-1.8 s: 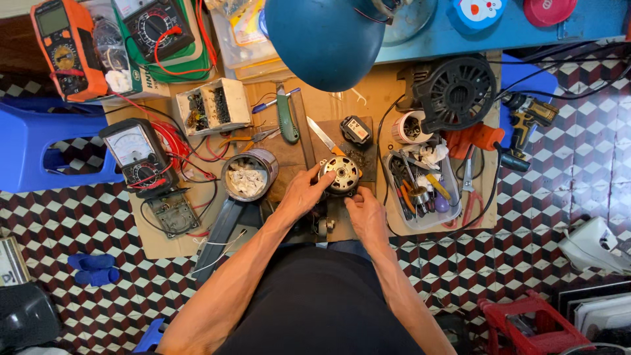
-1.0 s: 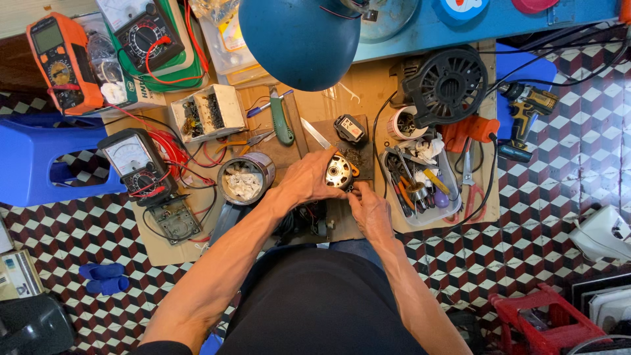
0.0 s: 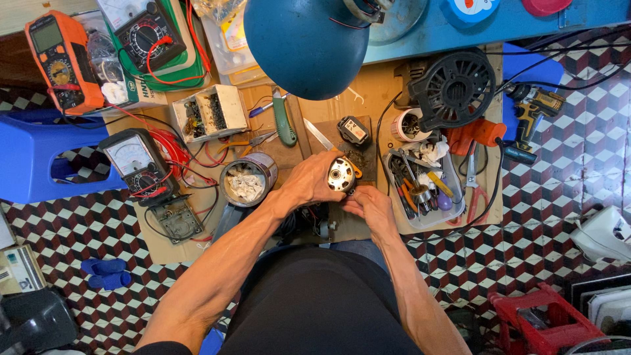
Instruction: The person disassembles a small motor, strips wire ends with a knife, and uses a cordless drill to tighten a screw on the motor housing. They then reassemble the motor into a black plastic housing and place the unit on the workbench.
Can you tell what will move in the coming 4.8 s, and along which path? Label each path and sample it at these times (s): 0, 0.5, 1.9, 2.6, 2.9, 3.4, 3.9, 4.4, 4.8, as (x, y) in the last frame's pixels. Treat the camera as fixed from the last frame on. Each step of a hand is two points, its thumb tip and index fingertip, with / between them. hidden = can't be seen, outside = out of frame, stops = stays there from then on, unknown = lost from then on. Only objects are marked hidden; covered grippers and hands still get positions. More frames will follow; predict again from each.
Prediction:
small round metal motor: (340, 176) (338, 176) (326, 168) (330, 171) (333, 170) (327, 165) (330, 165) (341, 164) (348, 166)
left hand: (340, 197)/(342, 157) (338, 196)/(341, 158) (321, 193)/(321, 193) (325, 186)/(329, 187) (326, 184)/(327, 188) (318, 178)/(320, 183) (321, 183)/(322, 187) (329, 181)/(332, 184) (338, 181)/(340, 183)
right hand: (358, 194)/(353, 191) (359, 191)/(353, 190) (321, 182)/(337, 140) (324, 188)/(340, 152) (325, 185)/(345, 153) (320, 181)/(342, 148) (317, 176)/(345, 142) (331, 177)/(354, 140) (343, 180)/(356, 150)

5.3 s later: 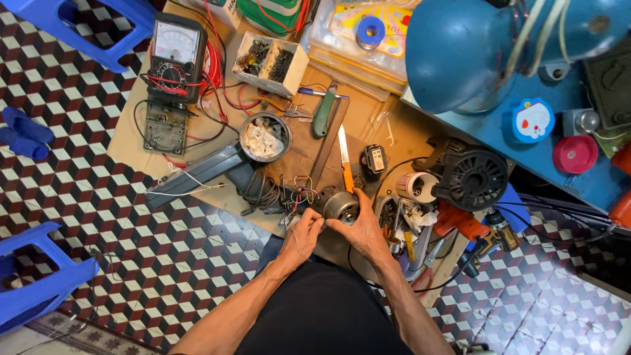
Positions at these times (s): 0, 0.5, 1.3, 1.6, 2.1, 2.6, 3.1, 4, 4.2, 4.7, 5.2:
left hand: (321, 219)/(320, 220) (315, 225)/(312, 223) (318, 229)/(314, 225) (319, 226)/(316, 222) (330, 219)/(316, 194) (314, 210)/(314, 193) (321, 223)/(317, 213) (323, 217)/(323, 218) (323, 215)/(323, 216) (321, 224)/(315, 215) (319, 220)/(313, 218)
right hand: (329, 222)/(359, 189) (320, 228)/(360, 200) (328, 236)/(355, 202) (329, 233)/(357, 200) (329, 231)/(360, 199) (327, 215)/(360, 192) (329, 212)/(359, 190) (330, 213)/(361, 190) (330, 215)/(358, 193) stops

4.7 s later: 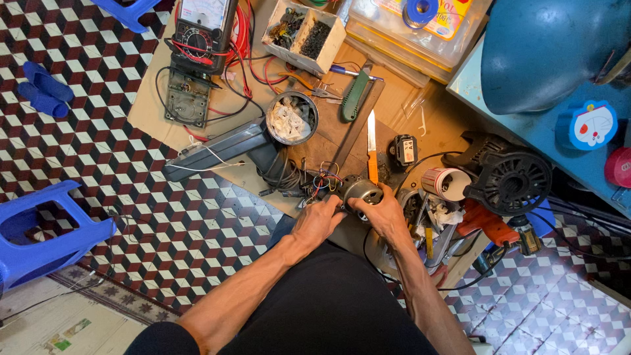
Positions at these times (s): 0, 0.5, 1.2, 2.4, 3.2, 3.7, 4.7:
small round metal motor: (361, 194) (361, 195) (360, 194) (361, 176) (367, 179) stops
blue Doraemon container with hinged lid: (590, 125) (590, 125) (590, 125) (590, 125) (590, 125) (588, 122) (577, 128)
left hand: (342, 216)/(337, 205) (339, 211)/(334, 208) (342, 209)/(339, 204) (342, 191)/(336, 187) (342, 189)/(341, 192) (358, 190)/(349, 180) (495, 165)/(492, 156)
right hand: (353, 202)/(380, 185) (353, 202)/(378, 190) (351, 203)/(380, 187) (346, 173)/(380, 174) (552, 163)/(585, 158) (564, 138)/(625, 107) (559, 150)/(628, 106)

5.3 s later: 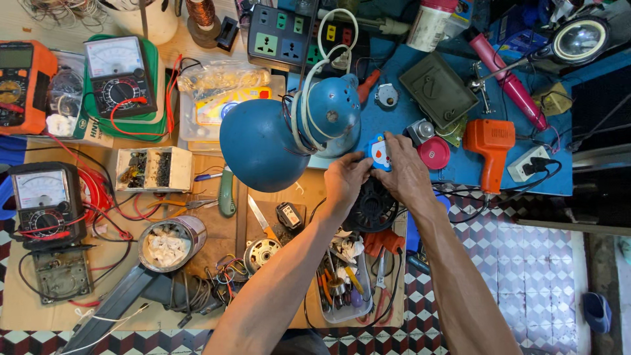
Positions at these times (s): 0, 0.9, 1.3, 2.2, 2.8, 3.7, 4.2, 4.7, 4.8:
left hand: (374, 156)/(370, 150) (359, 166)/(352, 151) (359, 170)/(354, 153) (356, 173)/(359, 160) (349, 182)/(355, 158) (376, 160)/(373, 152) (377, 161)/(378, 152) (386, 158)/(381, 155) (385, 158)/(380, 155)
right hand: (374, 176)/(389, 132) (372, 177)/(388, 134) (367, 159)/(391, 131) (362, 161)/(388, 141) (394, 139)/(399, 140) (413, 142)/(406, 135) (419, 144)/(410, 138) stops

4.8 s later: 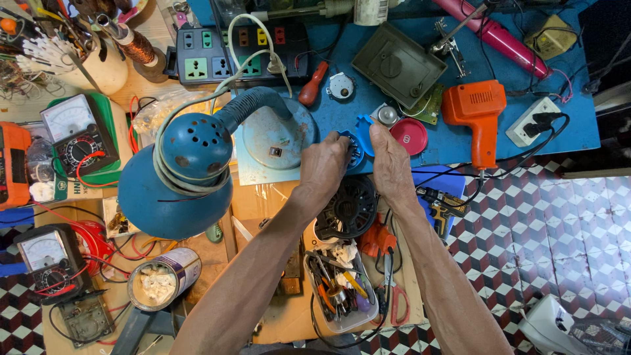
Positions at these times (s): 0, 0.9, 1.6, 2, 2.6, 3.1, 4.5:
small dark screw: hidden hidden (263, 295) (264, 324) outside outside outside
left hand: (350, 150)/(344, 148) (268, 210)/(281, 203) (251, 304)/(261, 286) (259, 323)/(269, 319) (229, 350)/outside outside outside
right hand: (376, 131)/(372, 123) (320, 170)/(330, 137) (274, 294)/(275, 281) (260, 341)/(262, 326) outside outside outside

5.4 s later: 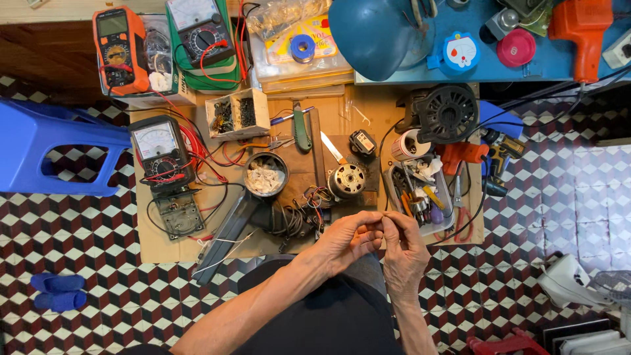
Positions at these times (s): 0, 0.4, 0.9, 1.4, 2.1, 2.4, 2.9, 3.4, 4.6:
yellow and black cordless drill: (504, 150) (504, 150) (510, 146) (542, 186) (476, 244) (450, 227) (452, 210) (433, 205) (424, 179)
small dark screw: (384, 214) (419, 207) (402, 214) (433, 199) (359, 180) (338, 171) (341, 163) (337, 161) hidden
left hand: (374, 213)/(381, 218) (413, 201)/(416, 208) (398, 205)/(400, 213) (427, 196)/(426, 201) (339, 178)/(345, 180) (327, 166)/(337, 166) (330, 160)/(342, 161) (328, 159)/(335, 162) (325, 167)/(329, 168)
right hand: (387, 222)/(386, 214) (556, 206)/(547, 201) (489, 160)/(514, 159) (518, 193)/(531, 189) (457, 261)/(466, 235) (423, 242)/(428, 225) (428, 230)/(432, 214) (408, 223)/(409, 217) (400, 199)/(404, 194)

